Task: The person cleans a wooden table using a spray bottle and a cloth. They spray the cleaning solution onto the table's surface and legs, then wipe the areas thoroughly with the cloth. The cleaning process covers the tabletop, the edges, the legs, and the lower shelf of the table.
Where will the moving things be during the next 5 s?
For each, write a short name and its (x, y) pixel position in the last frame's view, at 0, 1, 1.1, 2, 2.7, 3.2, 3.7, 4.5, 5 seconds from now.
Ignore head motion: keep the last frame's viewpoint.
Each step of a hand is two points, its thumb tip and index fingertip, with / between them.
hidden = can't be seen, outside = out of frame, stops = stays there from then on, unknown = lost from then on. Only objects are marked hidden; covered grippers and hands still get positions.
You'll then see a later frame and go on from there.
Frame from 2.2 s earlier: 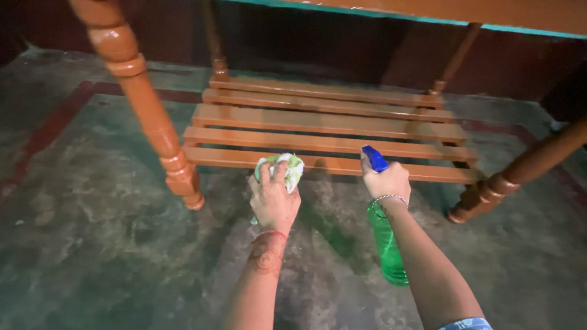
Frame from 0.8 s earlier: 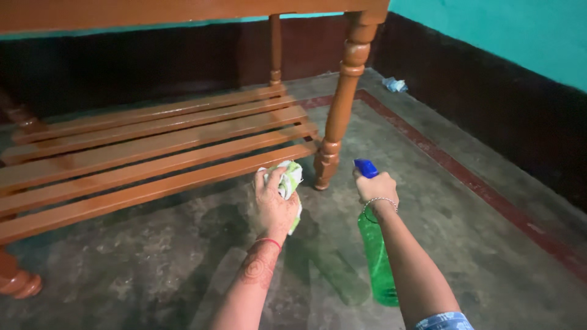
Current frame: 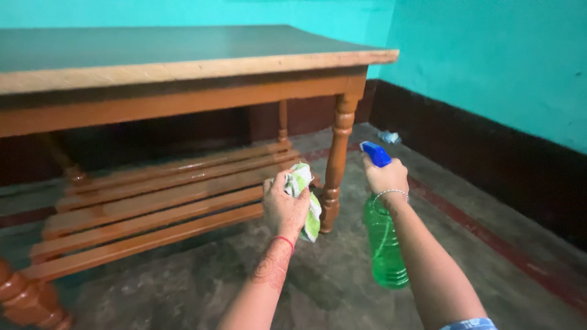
green spray bottle with blue nozzle: (383, 221) (428, 185) (436, 196) (450, 269) (457, 264) (455, 262) (386, 263) outside outside
green and white cloth: (303, 192) (351, 165) (366, 174) (422, 243) (419, 248) (414, 249) (354, 245) (91, 321) outside
left hand: (306, 188)/(294, 170) (357, 167)/(348, 143) (371, 177)/(365, 152) (425, 247)/(421, 224) (422, 253)/(418, 230) (416, 252)/(413, 230) (357, 245)/(352, 224) (97, 316)/(74, 298) outside
right hand: (365, 157)/(373, 170) (426, 118)/(423, 128) (436, 133)/(438, 141) (441, 243)/(456, 244) (461, 241)/(471, 236) (460, 241)/(470, 234) (384, 238)/(391, 226) (137, 312)/(149, 281) outside

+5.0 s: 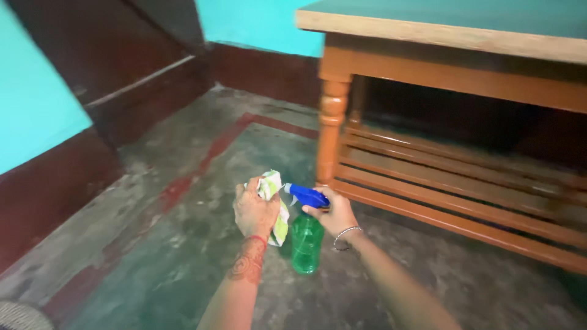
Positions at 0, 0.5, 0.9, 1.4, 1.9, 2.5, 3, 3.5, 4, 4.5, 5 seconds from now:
green spray bottle with blue nozzle: (307, 228) (259, 204) (254, 201) (255, 195) (286, 189) stops
green and white cloth: (273, 199) (218, 192) (216, 193) (229, 183) (276, 118) (459, 69) outside outside outside outside outside
left hand: (278, 194)/(265, 179) (221, 190)/(206, 177) (221, 193)/(206, 180) (234, 183)/(221, 167) (286, 127)/(273, 103) (465, 78)/(458, 36) outside outside outside outside outside
right hand: (304, 208)/(313, 190) (261, 188)/(270, 174) (262, 185)/(269, 166) (260, 181)/(280, 155) (346, 149)/(357, 122) outside outside outside outside outside outside

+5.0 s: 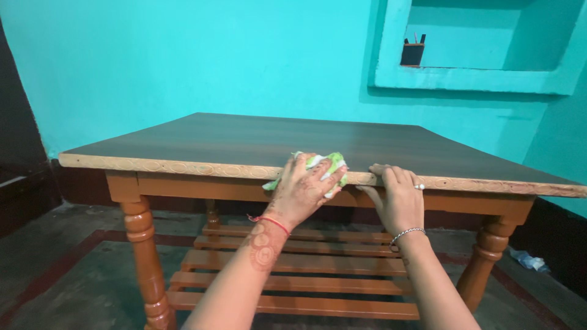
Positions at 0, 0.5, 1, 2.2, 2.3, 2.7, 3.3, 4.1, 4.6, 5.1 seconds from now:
green and white cloth: (318, 171) (316, 172) (315, 174) (270, 174) (269, 174) (259, 172) (215, 171) (202, 170) (179, 169) (166, 169)
left hand: (337, 185)/(345, 166) (326, 195)/(340, 168) (327, 195)/(340, 167) (279, 196)/(292, 168) (279, 194)/(291, 167) (265, 193)/(279, 167) (223, 192)/(236, 163) (213, 191)/(224, 162) (189, 190)/(201, 162) (177, 189)/(188, 161)
right hand: (365, 187)/(374, 170) (345, 185)/(357, 161) (352, 185)/(364, 169) (333, 194)/(354, 168) (318, 191)/(330, 166) (294, 186)/(297, 159) (294, 185)/(295, 161) (260, 157)/(270, 158) (235, 150)/(250, 157) (216, 155)/(228, 162)

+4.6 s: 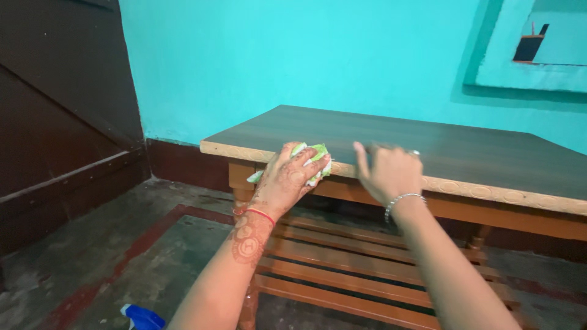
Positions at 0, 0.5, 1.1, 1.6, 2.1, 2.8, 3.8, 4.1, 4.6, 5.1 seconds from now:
green and white cloth: (305, 161) (295, 160) (271, 156) (256, 154) (277, 164) (249, 160) (227, 170) (240, 179) (291, 197) (328, 210)
left hand: (311, 182)/(329, 157) (300, 180)/(317, 155) (281, 172)/(294, 150) (262, 170)/(280, 148) (292, 174)/(293, 153) (263, 165)/(260, 147) (209, 152)/(201, 147) (222, 157)/(219, 156) (278, 168)/(274, 162) (302, 186)/(298, 161)
right hand: (360, 148)/(369, 156) (340, 151)/(346, 158) (314, 145)/(319, 153) (313, 145)/(319, 154) (312, 146)/(319, 158) (314, 147)/(321, 160) (315, 147)/(320, 160) (313, 148)/(320, 162) (307, 167)/(304, 149) (330, 222)/(341, 185)

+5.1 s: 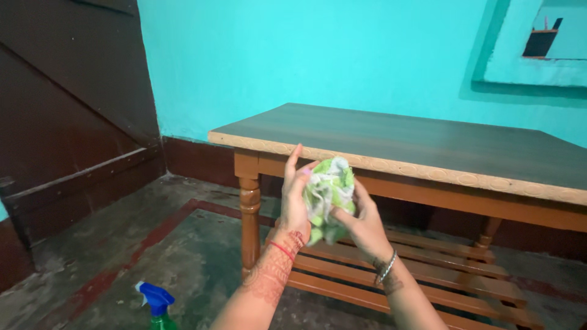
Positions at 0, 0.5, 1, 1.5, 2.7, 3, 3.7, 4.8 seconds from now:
green and white cloth: (329, 197) (368, 210) (394, 209) (404, 218) (446, 181) (387, 154) (388, 163) (425, 170)
left hand: (304, 174)/(301, 151) (350, 218)/(350, 191) (377, 205)/(372, 185) (396, 241)/(385, 189) (365, 162)/(354, 137) (352, 159)/(352, 147) (351, 158)/(351, 149) (406, 154)/(402, 154)
right hand: (331, 209)/(342, 174) (367, 215)/(388, 183) (375, 224)/(397, 197) (444, 204)/(427, 190) (425, 188)/(453, 160) (374, 170)/(369, 148) (382, 172)/(368, 155) (414, 182)/(406, 166)

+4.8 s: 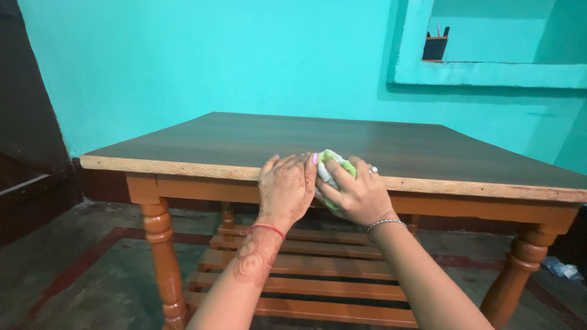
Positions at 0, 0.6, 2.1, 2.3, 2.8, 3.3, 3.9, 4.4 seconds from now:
green and white cloth: (333, 175) (357, 178) (444, 182) (456, 184) (480, 185) (500, 188) (546, 192) (566, 195)
left hand: (312, 161)/(312, 160) (315, 161)/(307, 163) (367, 161)/(353, 169) (378, 159)/(357, 147) (449, 167)/(433, 177) (448, 169)/(432, 172) (495, 173)/(477, 171) (495, 175)/(477, 173)
right hand: (324, 188)/(314, 173) (347, 187)/(336, 173) (438, 191)/(423, 178) (449, 191)/(435, 180) (470, 195)/(460, 184) (487, 200)/(477, 187) (541, 212)/(523, 190) (556, 215)/(541, 198)

